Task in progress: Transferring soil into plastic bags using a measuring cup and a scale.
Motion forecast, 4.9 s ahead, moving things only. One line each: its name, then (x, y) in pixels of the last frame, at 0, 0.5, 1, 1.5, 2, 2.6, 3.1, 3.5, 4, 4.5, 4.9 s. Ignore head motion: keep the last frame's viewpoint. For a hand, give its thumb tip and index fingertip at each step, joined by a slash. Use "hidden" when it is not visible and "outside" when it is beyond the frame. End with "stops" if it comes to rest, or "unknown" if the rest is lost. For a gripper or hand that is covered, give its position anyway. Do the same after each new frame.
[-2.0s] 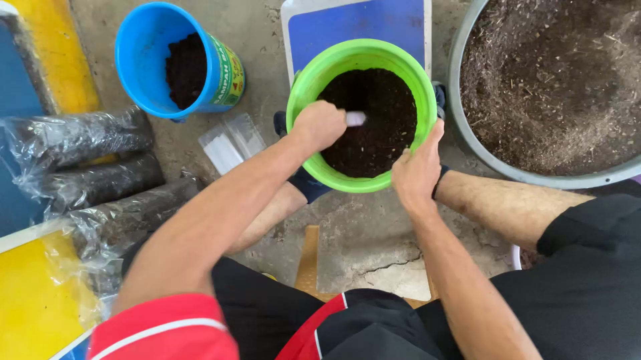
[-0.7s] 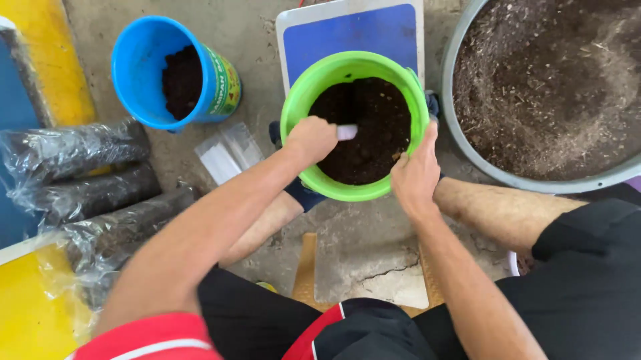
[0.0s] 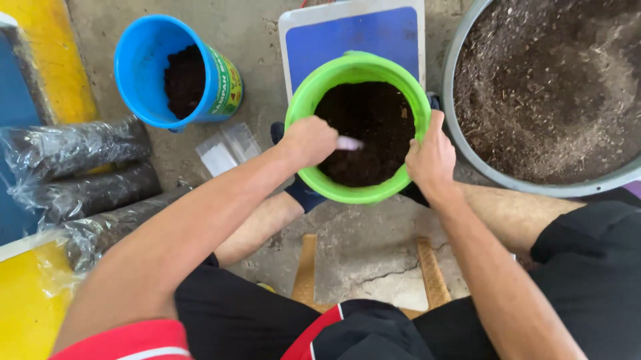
lilac plastic scoop: (348, 144) (324, 105) (324, 111) (333, 104) (345, 165) (341, 147) (350, 116) (347, 126) (340, 160) (346, 112) (334, 101)
green plastic bucket: (358, 128) (348, 128) (351, 130) (353, 133) (357, 147) (352, 136) (350, 136) (352, 137) (350, 138) (348, 128) (350, 132)
left hand: (324, 146)/(324, 149) (337, 114)/(338, 118) (341, 111)/(338, 116) (313, 134)/(315, 136) (320, 163)/(316, 164) (314, 155)/(310, 156) (337, 124)/(339, 122) (322, 131)/(323, 133) (312, 163)/(309, 163) (326, 126)/(324, 127) (304, 114)/(319, 110)
right hand: (413, 141)/(432, 119) (395, 166)/(418, 156) (387, 145)/(427, 131) (409, 130)/(408, 86) (410, 159)/(427, 144) (410, 154)/(433, 126) (395, 170)/(421, 161) (395, 135)/(423, 101) (409, 139)/(429, 114) (394, 163)/(426, 134) (391, 131)/(452, 109)

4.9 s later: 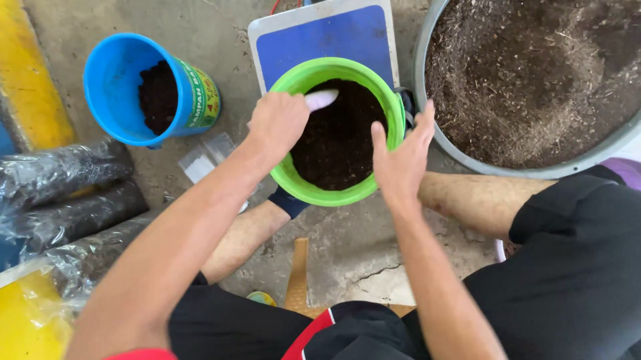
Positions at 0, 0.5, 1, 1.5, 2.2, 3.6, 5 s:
lilac plastic scoop: (319, 100) (330, 168) (338, 126) (331, 108) (330, 116) (304, 193) (346, 117)
green plastic bucket: (335, 131) (337, 144) (343, 137) (330, 140) (336, 142) (334, 166) (338, 153)
left hand: (290, 116)/(306, 111) (299, 173)/(295, 172) (319, 136)/(315, 139) (319, 120)/(314, 120) (314, 128)/(316, 118) (274, 229)/(276, 202) (339, 121)/(341, 120)
right hand: (376, 127)/(435, 100) (394, 139)/(400, 94) (398, 161)/(422, 130) (365, 172)/(405, 152) (355, 178)/(411, 148) (398, 161)/(389, 156) (371, 162)/(409, 137)

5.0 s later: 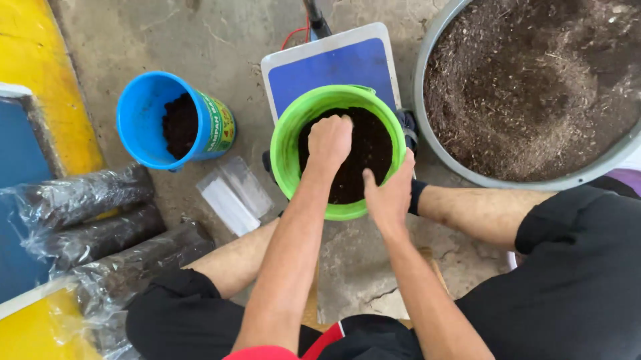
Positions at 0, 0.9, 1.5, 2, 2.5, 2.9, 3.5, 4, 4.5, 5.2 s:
lilac plastic scoop: (346, 120) (344, 125) (338, 134) (332, 143) (337, 163) (344, 120) (314, 167) (343, 142) (336, 114) (316, 152)
left hand: (339, 124)/(341, 123) (329, 137)/(331, 134) (350, 124)/(348, 125) (313, 151)/(310, 146) (318, 171)/(320, 167) (332, 124)/(328, 122) (293, 176)/(288, 170) (332, 155)/(326, 150) (321, 121)/(318, 117) (297, 159)/(291, 154)
right hand: (370, 159)/(405, 133) (394, 158)/(409, 131) (390, 177)/(413, 149) (388, 152)/(425, 126) (401, 150)/(398, 111) (373, 185)/(410, 156) (380, 170)/(410, 128) (396, 172)/(421, 127) (373, 172)/(407, 137) (373, 163)/(416, 135)

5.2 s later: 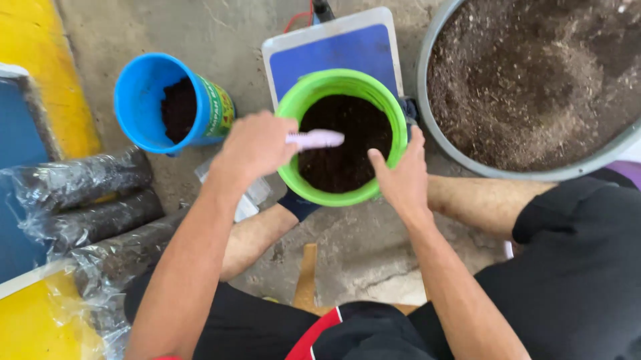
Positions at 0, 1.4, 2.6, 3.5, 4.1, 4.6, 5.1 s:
lilac plastic scoop: (317, 140) (341, 153) (366, 109) (354, 112) (364, 108) (331, 124) (345, 141)
green plastic bucket: (340, 137) (350, 138) (348, 136) (351, 131) (348, 133) (356, 137) (352, 138)
left hand: (296, 147)/(289, 141) (316, 160)/(320, 155) (348, 108)/(353, 107) (334, 124)/(337, 120) (344, 115)/(347, 109) (310, 138)/(306, 129) (324, 150)/(327, 147)
right hand: (375, 153)/(421, 124) (405, 144)/(409, 87) (387, 176)/(409, 158) (405, 148)/(423, 122) (384, 179)/(421, 144) (391, 141)/(444, 100) (413, 143)/(420, 98)

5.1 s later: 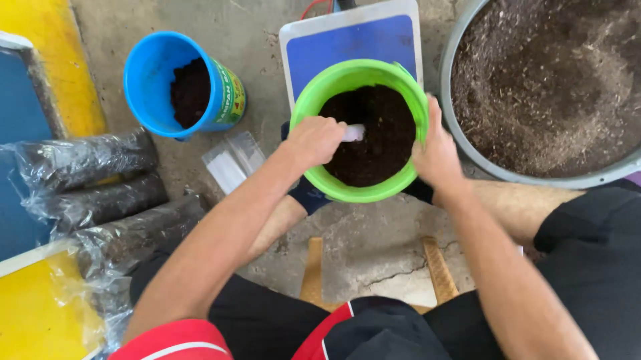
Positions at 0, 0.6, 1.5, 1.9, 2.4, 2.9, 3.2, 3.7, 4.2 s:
lilac plastic scoop: (353, 133) (357, 137) (362, 142) (344, 147) (321, 167) (305, 163) (313, 152) (415, 226) (510, 218)
green plastic bucket: (360, 131) (355, 128) (358, 133) (345, 135) (357, 131) stops
left hand: (330, 141)/(333, 138) (370, 117)/(368, 120) (348, 154)/(348, 146) (320, 182)/(314, 169) (288, 217)/(290, 187) (285, 205)/(276, 183) (284, 192)/(302, 187) (337, 281)/(334, 245) (156, 342)/(184, 326)
right hand: (422, 140)/(434, 93) (401, 172)/(431, 140) (393, 165)/(440, 126) (403, 156)/(419, 155) (389, 173)/(386, 164) (375, 219)/(377, 181) (358, 215)/(361, 190) (386, 200)/(364, 204) (469, 207)/(467, 187)

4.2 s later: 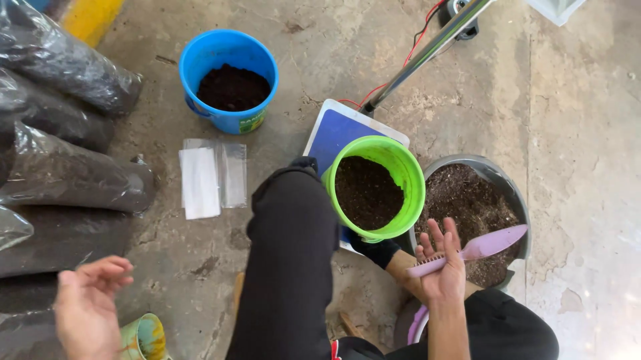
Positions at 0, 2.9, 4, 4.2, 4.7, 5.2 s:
lilac plastic scoop: (478, 248) (428, 221) (433, 247) (429, 244) (446, 229) (457, 237)
bunch of clear plastic bags: (212, 178) (212, 178) (229, 158) (229, 157) (279, 83) (485, 108)
left hand: (65, 278)/(115, 275) (200, 301)/(197, 300) (222, 187)/(216, 187) (217, 184)/(215, 182) (253, 52)/(251, 73) (457, 130)/(456, 123)
right hand: (455, 238)/(456, 226) (403, 217)/(401, 222) (407, 246)/(405, 246) (405, 243)/(406, 241) (423, 225)/(425, 227) (440, 236)/(443, 237)

